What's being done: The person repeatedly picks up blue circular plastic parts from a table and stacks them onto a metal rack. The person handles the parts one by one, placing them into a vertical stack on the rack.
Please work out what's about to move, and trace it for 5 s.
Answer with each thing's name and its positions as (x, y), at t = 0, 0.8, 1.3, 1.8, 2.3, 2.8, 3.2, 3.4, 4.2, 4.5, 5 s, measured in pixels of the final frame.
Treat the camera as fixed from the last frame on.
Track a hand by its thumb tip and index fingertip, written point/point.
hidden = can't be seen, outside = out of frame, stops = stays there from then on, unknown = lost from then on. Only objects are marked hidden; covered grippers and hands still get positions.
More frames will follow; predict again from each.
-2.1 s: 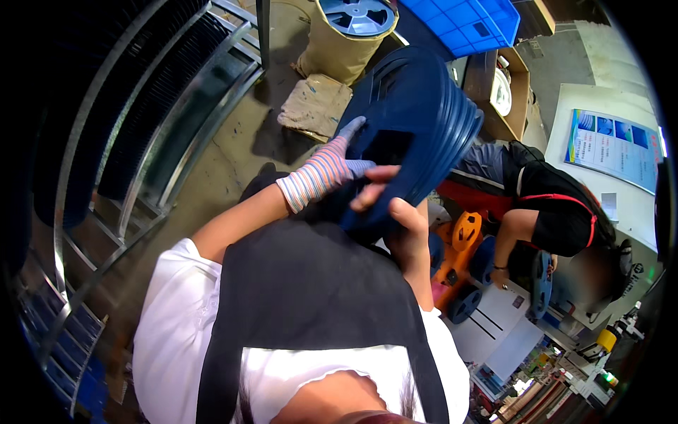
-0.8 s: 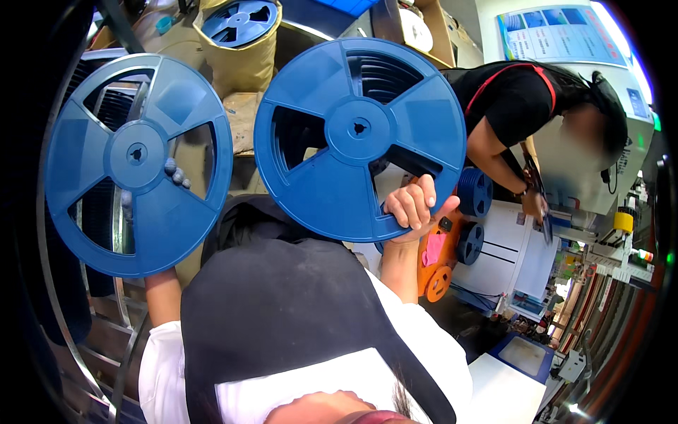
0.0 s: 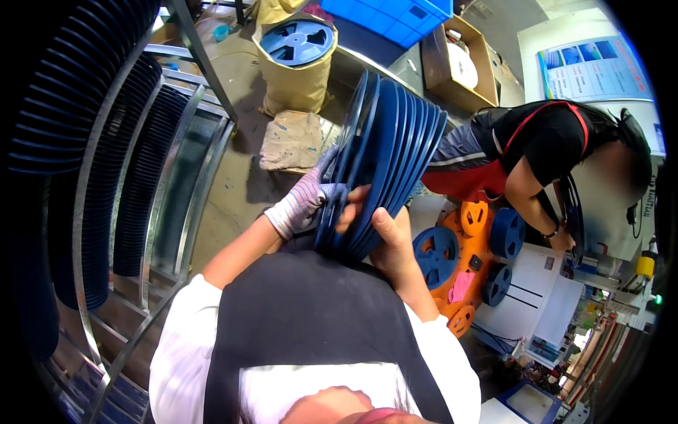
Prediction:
stack of blue plastic reels: (392, 164) (403, 185) (402, 169) (398, 169) (404, 167) (374, 155) (387, 175) (391, 180) (369, 157) (353, 156) (337, 159)
small set of blue plastic reels: (344, 159) (265, 140) (217, 136) (226, 138) (255, 136) (327, 150) (248, 134) (228, 143) (175, 236) (130, 304) (24, 213)
left hand: (345, 183)/(342, 153) (239, 159)/(290, 140) (199, 165)/(250, 143) (240, 160)/(260, 145) (281, 169)/(282, 149) (342, 178)/(344, 143) (238, 160)/(278, 138) (214, 169)/(258, 144) (167, 245)/(183, 205) (121, 295)/(121, 261) (29, 224)/(31, 200)
right hand: (386, 207)/(359, 193) (475, 218)/(449, 221) (481, 244)/(454, 239) (482, 242)/(457, 238) (485, 245)/(455, 241) (357, 217)/(338, 205) (439, 174)/(416, 172) (444, 166)/(423, 164) (409, 134)/(393, 126) (383, 128)/(369, 124) (364, 134)/(351, 130)

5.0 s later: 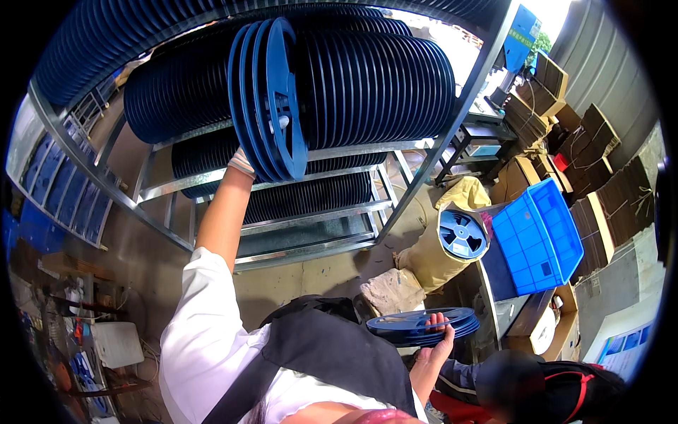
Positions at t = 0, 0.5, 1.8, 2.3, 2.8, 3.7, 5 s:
stack of blue plastic reels: (422, 325) (423, 321) (453, 318) (456, 334) (447, 336) (441, 341) (444, 347)
small set of blue plastic reels: (269, 101) (291, 92) hidden hidden hidden hidden hidden
left hand: (266, 110)/(277, 105) (292, 97)/(300, 93) (381, 260)/(382, 235) (445, 331)/(458, 322) (448, 343)/(458, 340) (430, 347)/(441, 346) (446, 342)/(453, 339)
right hand: (452, 324)/(446, 316) (448, 320)/(443, 312) (477, 387)/(481, 364) (462, 389)/(465, 366) (442, 388)/(441, 369) (433, 391)/(431, 374) (435, 383)/(432, 365)

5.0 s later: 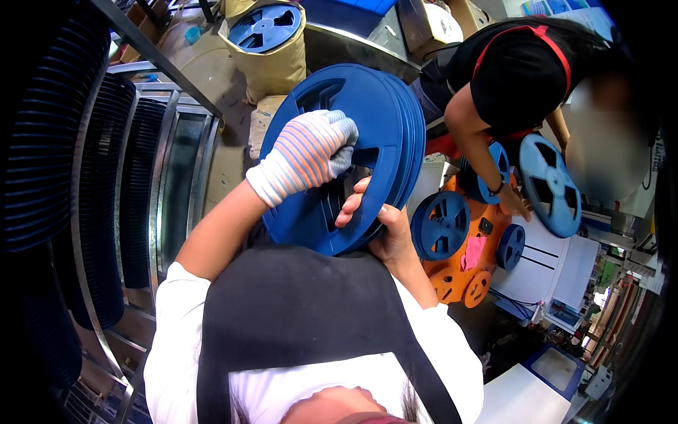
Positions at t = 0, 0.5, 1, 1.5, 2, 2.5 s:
stack of blue plastic reels: (344, 157) (337, 157) (341, 162) (346, 167) (343, 162) (340, 138)
left hand: (343, 143)/(345, 133) (350, 145)/(326, 104) (351, 150)/(331, 105) (348, 156)/(333, 110) (255, 131)/(245, 110) (321, 175)/(298, 137)

